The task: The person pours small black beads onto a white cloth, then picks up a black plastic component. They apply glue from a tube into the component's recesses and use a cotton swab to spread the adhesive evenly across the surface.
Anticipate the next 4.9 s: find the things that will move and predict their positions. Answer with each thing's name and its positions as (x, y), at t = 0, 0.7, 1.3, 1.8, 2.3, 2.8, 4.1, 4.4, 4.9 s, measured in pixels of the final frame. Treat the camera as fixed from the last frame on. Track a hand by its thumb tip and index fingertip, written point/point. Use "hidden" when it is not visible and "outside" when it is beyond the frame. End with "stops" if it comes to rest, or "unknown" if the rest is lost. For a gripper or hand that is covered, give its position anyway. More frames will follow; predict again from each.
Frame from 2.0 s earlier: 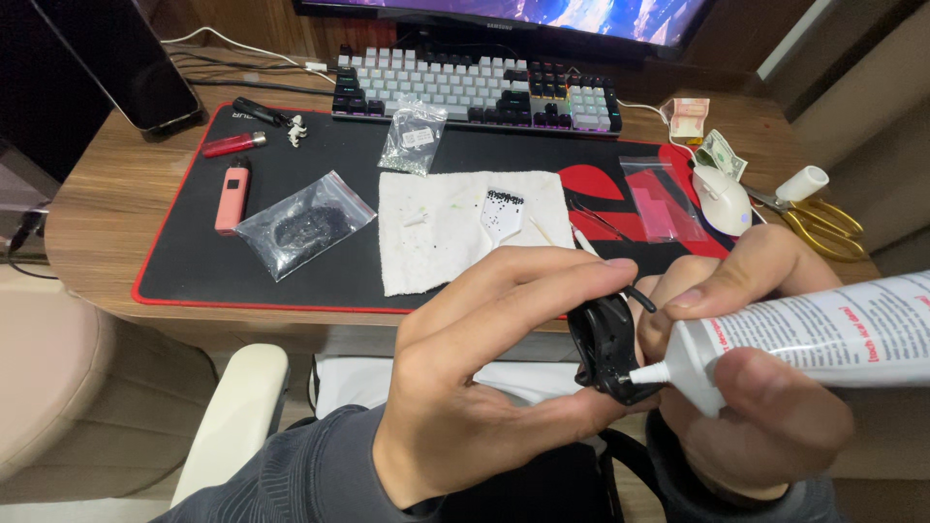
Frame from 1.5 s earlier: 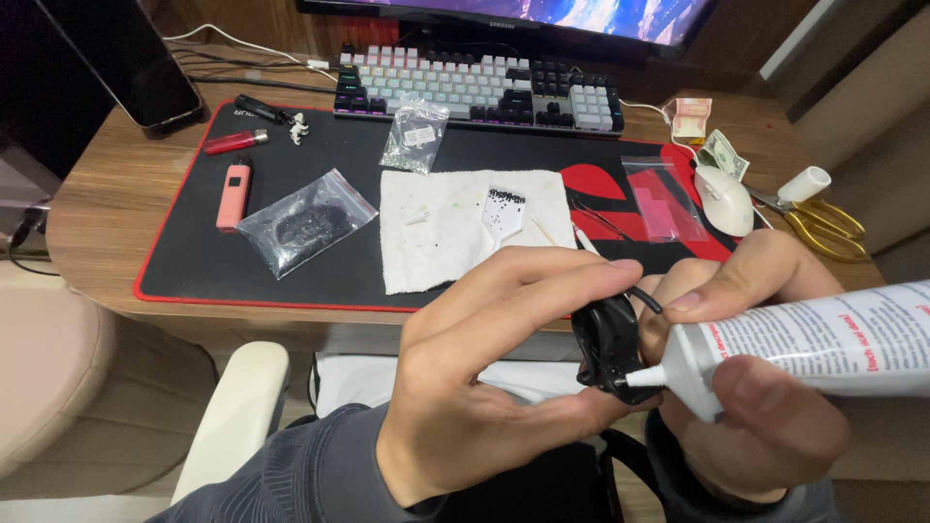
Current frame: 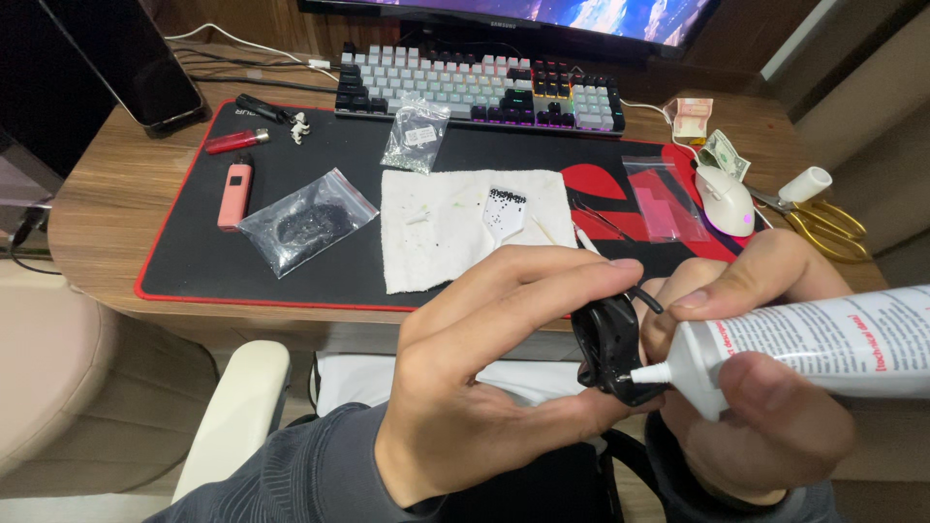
black plastic claw clip: (610, 341) (610, 342) (612, 342) (612, 343) (612, 345) (611, 344) (419, 137) (428, 144) (443, 152)
B-7000 glue tube: (814, 346) (812, 338) (802, 337) (801, 343) (803, 354) (823, 331) (617, 167) (590, 208) hidden
left hand: (641, 371)/(622, 267) (642, 370)/(622, 270) (635, 371)/(623, 269) (639, 374)/(625, 270) (638, 381)/(622, 272) (636, 376)/(621, 275) (452, 162)/(413, 94) (459, 170)/(422, 99) (473, 183)/(437, 106)
right hand: (744, 373)/(695, 317) (754, 364)/(695, 311) (746, 359)/(695, 306) (735, 364)/(689, 311) (732, 375)/(690, 322) (862, 339)/(754, 303) (596, 184)/(607, 148) (571, 220)/(593, 201) (560, 222)/(572, 213)

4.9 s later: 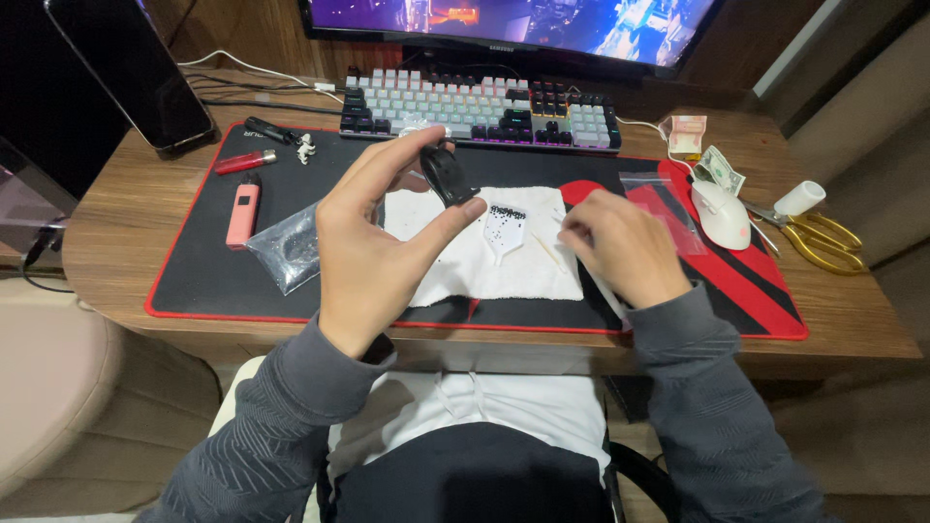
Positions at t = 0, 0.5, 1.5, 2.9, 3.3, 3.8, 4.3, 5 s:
black plastic claw clip: (448, 173) (489, 209) (577, 334) (585, 349) (571, 344) (556, 332) (555, 353) (556, 357)
cotton swab: (549, 253) (574, 292) (623, 370) (624, 369) (638, 375) (640, 381) (610, 369) (608, 366)
left hand: (476, 202)/(442, 130) (522, 241)/(492, 165) (599, 366)/(578, 259) (601, 378)/(595, 281) (611, 380)/(551, 296) (599, 350)/(548, 303) (583, 344)/(539, 330) (581, 344)/(544, 332)
right hand: (561, 237)/(572, 227) (573, 224)/(580, 225) (662, 382)/(648, 350) (652, 367)/(644, 356) (664, 373)/(672, 360) (667, 385)/(658, 369) (645, 374)/(628, 363) (647, 369)/(627, 358)

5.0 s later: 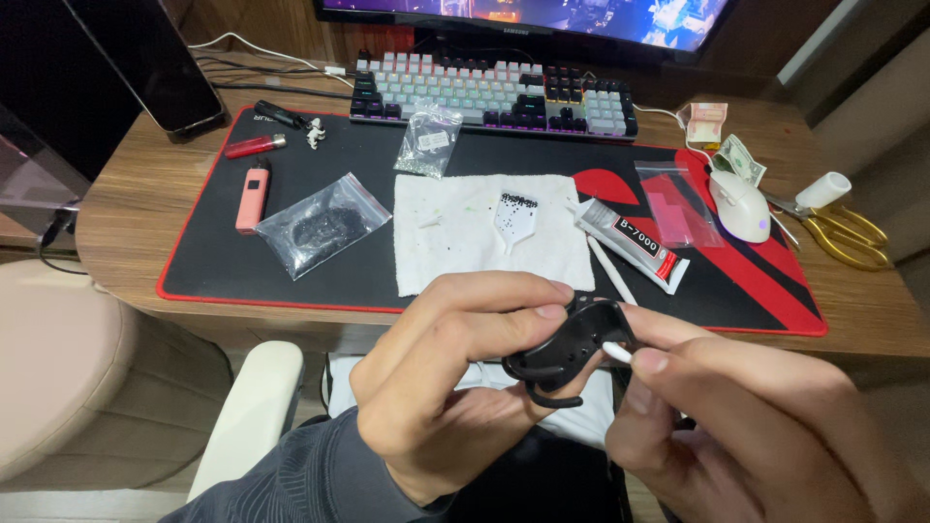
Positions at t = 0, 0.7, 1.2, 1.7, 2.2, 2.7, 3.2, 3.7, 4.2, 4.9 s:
cotton swab: (625, 356) (622, 360) (650, 363) (658, 356) (638, 369) (628, 371) (627, 375) (642, 383) (631, 373) (657, 379)
left hand: (596, 333)/(557, 320) (595, 338)/(560, 323) (620, 343)/(560, 326) (637, 349)/(562, 323) (613, 348)/(566, 327) (605, 348)/(568, 330) (606, 348)/(571, 333) (623, 353)/(564, 335) (615, 356)/(564, 332) (631, 364)/(575, 332)
right hand: (664, 361)/(643, 348) (658, 364)/(643, 351) (676, 371)/(670, 356) (681, 365)/(695, 348) (662, 369)/(665, 363) (654, 369)/(649, 364) (653, 368)/(648, 364) (675, 385)/(670, 365) (655, 364)/(663, 366) (683, 382)/(667, 377)

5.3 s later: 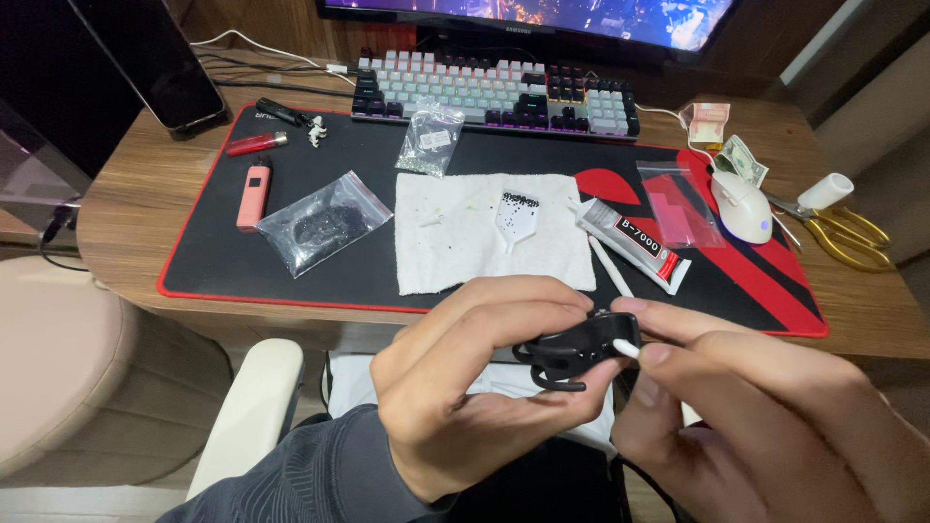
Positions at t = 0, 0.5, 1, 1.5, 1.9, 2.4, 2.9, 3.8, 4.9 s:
black plastic claw clip: (578, 346) (575, 345) (575, 344) (576, 348) (577, 347) (578, 342) (580, 341) (348, 121) (338, 98)
cotton swab: (634, 352) (618, 349) (616, 351) (611, 355) (617, 357) (669, 363) (677, 356) (545, 258) (545, 258)
white rhinestone picker pen: (613, 272) (613, 272) (613, 272) (613, 272) (613, 272) (613, 272) (613, 272) hidden (617, 230)
left hand: (617, 342)/(578, 312) (611, 350)/(574, 311) (608, 349)/(574, 310) (609, 346)/(576, 314) (612, 342)/(578, 312) (624, 348)/(580, 308) (629, 351)/(584, 308) (404, 124)/(348, 109) (369, 109)/(330, 83)
right hand: (665, 357)/(643, 350) (644, 358)/(631, 345) (643, 357)/(628, 341) (646, 366)/(628, 348) (645, 372)/(630, 350) (699, 364)/(695, 398) (704, 364)/(708, 359) (546, 262)/(545, 256) (622, 252)/(617, 204)

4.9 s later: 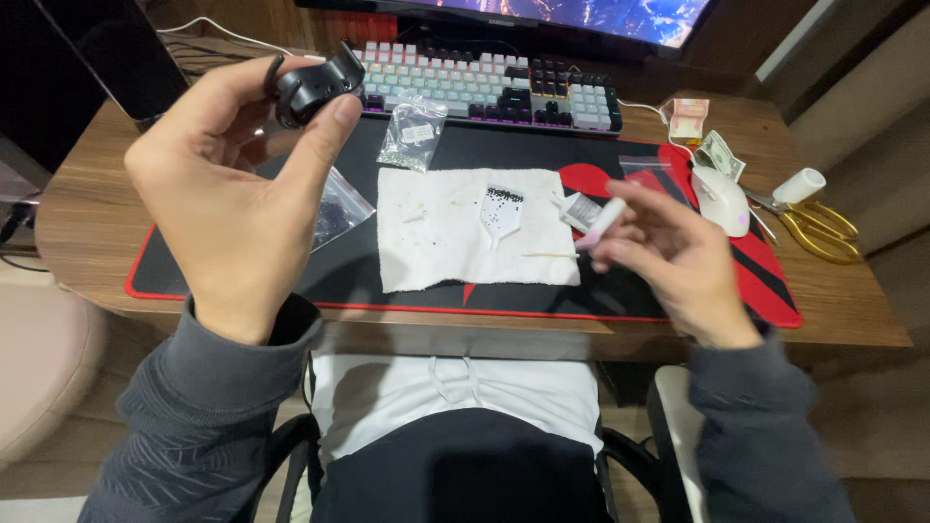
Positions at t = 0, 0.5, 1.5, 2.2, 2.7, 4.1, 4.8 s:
black plastic claw clip: (315, 87) (333, 98) (362, 112) (367, 115) (453, 171) (562, 296) (566, 304)
white rhinestone picker pen: (602, 224) (565, 165) (538, 175) (540, 174) (630, 128) (821, 321) (813, 338)
left hand: (349, 99)/(306, 71) (365, 115)/(328, 86) (391, 127)/(355, 98) (396, 130)/(362, 100) (472, 192)/(454, 161) (559, 323)/(546, 266) (566, 333)/(563, 271)
right hand: (607, 246)/(601, 197) (530, 181)/(537, 177) (509, 192)/(508, 192) (510, 191)/(509, 192) (597, 127)/(584, 141) (711, 303)/(694, 288) (694, 307)/(676, 303)

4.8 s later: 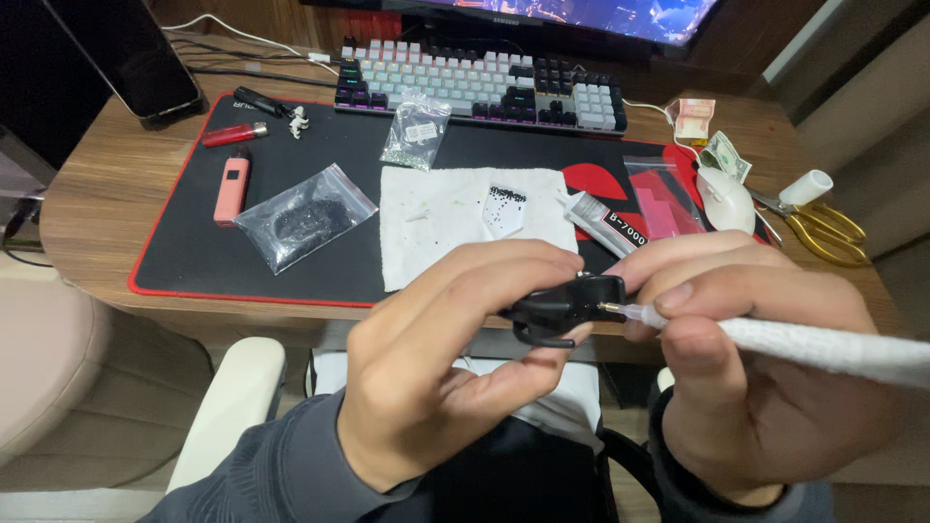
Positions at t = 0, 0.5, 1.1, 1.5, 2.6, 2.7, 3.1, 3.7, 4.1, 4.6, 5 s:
black plastic claw clip: (564, 307) (574, 338) (575, 340) (577, 343) (574, 343) (573, 343) (574, 343) (574, 343) (574, 343) (568, 333) (570, 329)
white rhinestone picker pen: (814, 346) (816, 358) (805, 388) (806, 391) (799, 396) (798, 396) (798, 396) (798, 398) (799, 390) (804, 343) (800, 330)
left hand: (564, 336)/(561, 273) (569, 368)/(615, 272) (564, 366)/(614, 257) (568, 371)/(615, 262) (567, 371)/(615, 264) (566, 371)/(616, 264) (568, 371)/(616, 264) (565, 370)/(616, 268) (565, 372)/(615, 266) (555, 346)/(605, 268) (566, 353)/(599, 269)
right hand: (695, 311)/(677, 307) (739, 355)/(705, 340) (694, 386)/(670, 361) (689, 387)/(672, 361) (669, 386)/(651, 366) (668, 387)/(651, 367) (664, 383)/(653, 361) (659, 374)/(651, 361) (682, 379)/(659, 366) (726, 336)/(699, 319) (720, 330)/(690, 310)

